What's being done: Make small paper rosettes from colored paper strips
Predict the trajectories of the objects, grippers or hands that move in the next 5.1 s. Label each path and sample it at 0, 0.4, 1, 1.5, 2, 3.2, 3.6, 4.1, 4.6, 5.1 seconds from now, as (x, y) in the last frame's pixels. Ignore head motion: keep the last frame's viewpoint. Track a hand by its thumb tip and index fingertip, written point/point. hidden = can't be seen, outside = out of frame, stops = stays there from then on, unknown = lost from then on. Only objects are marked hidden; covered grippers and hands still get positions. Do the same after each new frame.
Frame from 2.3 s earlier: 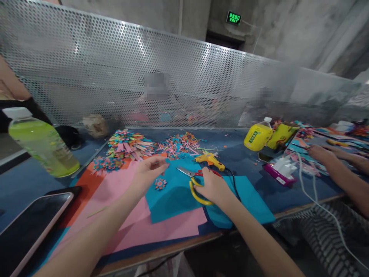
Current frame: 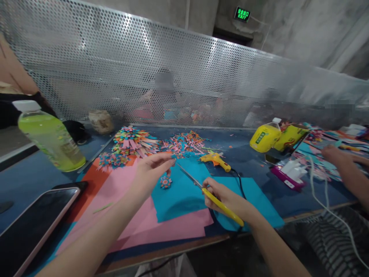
scissors with yellow and red handles: (207, 192) (207, 193) (207, 193) (199, 178) (195, 187) (197, 181) stops
yellow hot glue gun: (216, 160) (216, 160) (216, 160) (216, 160) (216, 160) (216, 158) (217, 158) (210, 147) (206, 151) (204, 152)
small blue paper strip: (174, 157) (174, 157) (173, 156) (167, 153) (177, 165) (182, 168) (172, 166) (175, 164) stops
left hand: (176, 161)/(173, 159) (175, 160)/(173, 158) (174, 159)/(173, 158) (170, 156)/(166, 155) (180, 170)/(178, 167) (189, 175)/(183, 171) (186, 171)/(177, 164) stops
right hand: (202, 201)/(205, 196) (202, 201)/(206, 195) (203, 202)/(208, 196) (197, 183)/(206, 176) (188, 174)/(194, 174) (211, 165)/(223, 158) (217, 161)/(224, 156) (213, 158)/(217, 146) (209, 160)/(212, 150) (209, 161)/(210, 151)

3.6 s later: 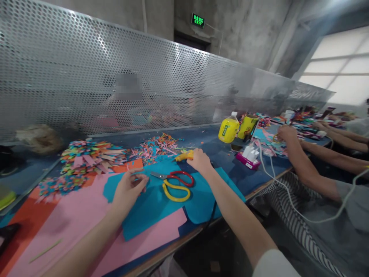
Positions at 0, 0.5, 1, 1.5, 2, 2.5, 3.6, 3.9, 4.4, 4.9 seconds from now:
yellow hot glue gun: (187, 156) (174, 147) (170, 152) (168, 153) (169, 153) (177, 149) (185, 157) stops
small pink and blue paper rosette: hidden hidden hidden hidden hidden hidden (136, 193) (139, 204) (144, 204) (144, 169)
small blue paper strip: (137, 175) (141, 171) (143, 171) (144, 170) (144, 170) (143, 171) (158, 172) (157, 172) (155, 174) (157, 170)
left hand: (152, 176)/(145, 171) (151, 176)/(146, 171) (151, 177)/(145, 170) (151, 177)/(145, 170) (150, 177)/(144, 171) (152, 177)/(146, 171) (136, 193)/(133, 189) (138, 195)/(136, 186) (145, 203)/(143, 197) (142, 172)/(138, 166)
right hand: (189, 159)/(195, 152) (180, 157)/(183, 145) (177, 160)/(178, 149) (177, 161)/(177, 151) (177, 160)/(177, 151) (182, 158)/(184, 150) (158, 170)/(158, 173) (158, 172)/(158, 174) (156, 174)/(156, 176) (159, 170)/(158, 171)

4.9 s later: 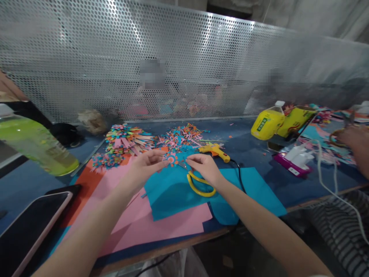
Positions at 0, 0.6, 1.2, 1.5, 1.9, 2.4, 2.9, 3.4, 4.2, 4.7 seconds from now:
small pink and blue paper rosette: (172, 158) (176, 162) (175, 162) (175, 162) (176, 163) (177, 163) (181, 169) (181, 172) (174, 160) (173, 160)
left hand: (171, 161)/(166, 154) (177, 165)/(171, 156) (176, 164)/(171, 156) (176, 165)/(171, 157) (178, 166)/(173, 158) (178, 165)/(173, 158) (172, 173)/(174, 169) (173, 176)/(177, 174) (172, 161)/(166, 156) (173, 161)/(166, 156)
right hand: (186, 161)/(184, 161) (181, 169)/(179, 171) (181, 170)/(179, 170) (181, 170)/(180, 171) (180, 169)/(180, 172) (180, 168)/(179, 173) (188, 169)/(182, 164) (188, 172)/(181, 169) (182, 169)/(178, 173) (183, 171)/(181, 173)

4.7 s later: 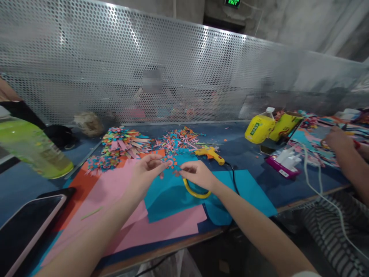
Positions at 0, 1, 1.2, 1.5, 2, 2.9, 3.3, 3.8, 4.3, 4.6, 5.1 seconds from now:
scissors with yellow and red handles: (187, 182) (187, 182) (187, 182) (187, 182) (187, 182) (187, 182) (187, 182) (187, 182) (187, 182) (187, 182) (190, 176)
small pink and blue paper rosette: (170, 162) (175, 168) (174, 167) (176, 165) (174, 168) (170, 183) (170, 184) (169, 186) (170, 185) stops
left hand: (169, 163)/(162, 159) (176, 170)/(169, 161) (175, 168)/(171, 160) (156, 167)/(158, 159) (148, 187)/(159, 180) (150, 165)/(155, 155) (150, 163)/(154, 155) (151, 165)/(156, 153) unknown
right hand: (179, 172)/(177, 175) (175, 174)/(177, 177) (176, 172)/(178, 175) (177, 170)/(180, 174) (175, 173)/(177, 177) (174, 187)/(172, 183) (175, 188)/(171, 182) (176, 189)/(172, 185) (176, 187)/(171, 183) (175, 186)/(171, 181) (191, 179)/(194, 171)

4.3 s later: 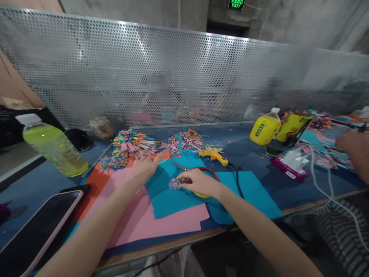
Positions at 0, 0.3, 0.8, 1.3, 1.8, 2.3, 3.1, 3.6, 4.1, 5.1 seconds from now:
scissors with yellow and red handles: (197, 174) (197, 174) (193, 176) (192, 173) (196, 157) (194, 172) (188, 173) stops
right hand: (180, 186)/(175, 182) (179, 185)/(175, 180) (194, 179)/(197, 171) (203, 182)/(199, 172) (193, 163)/(203, 158) (187, 178)/(194, 168) (187, 185)/(191, 174) stops

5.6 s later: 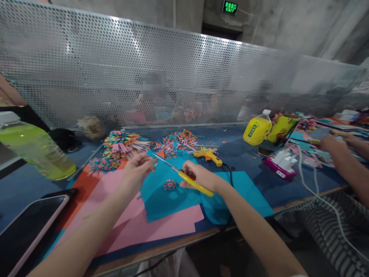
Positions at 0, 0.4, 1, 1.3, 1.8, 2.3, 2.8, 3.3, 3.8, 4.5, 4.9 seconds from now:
left hand: (157, 160)/(150, 157) (157, 159)/(149, 157) (158, 160)/(151, 157) (158, 160)/(152, 157) (161, 163)/(155, 158) (165, 166)/(157, 161) (153, 157)/(142, 153) (156, 159)/(146, 154) stops

